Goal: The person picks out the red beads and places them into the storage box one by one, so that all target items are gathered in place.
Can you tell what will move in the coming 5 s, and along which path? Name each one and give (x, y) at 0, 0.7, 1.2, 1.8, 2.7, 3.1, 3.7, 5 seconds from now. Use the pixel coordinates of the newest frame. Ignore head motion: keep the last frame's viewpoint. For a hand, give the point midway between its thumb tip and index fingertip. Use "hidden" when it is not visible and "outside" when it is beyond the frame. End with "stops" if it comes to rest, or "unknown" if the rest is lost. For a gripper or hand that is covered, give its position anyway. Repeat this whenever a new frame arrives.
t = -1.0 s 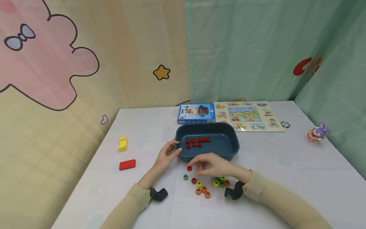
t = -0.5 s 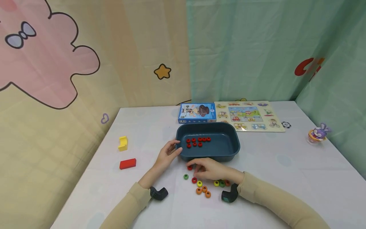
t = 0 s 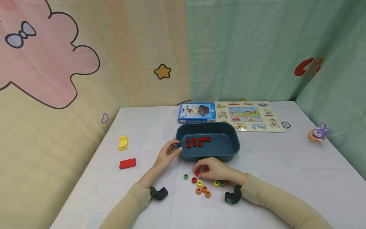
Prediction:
red bead: (197, 173) (205, 147) (203, 136) (205, 143) stops
red bead: (194, 180) (194, 180) (194, 180) (194, 180) (194, 180) (194, 180) (194, 180) (210, 139)
right hand: (194, 176) (204, 149) (202, 136) (202, 144) (197, 157) (190, 175) (190, 181) (208, 139)

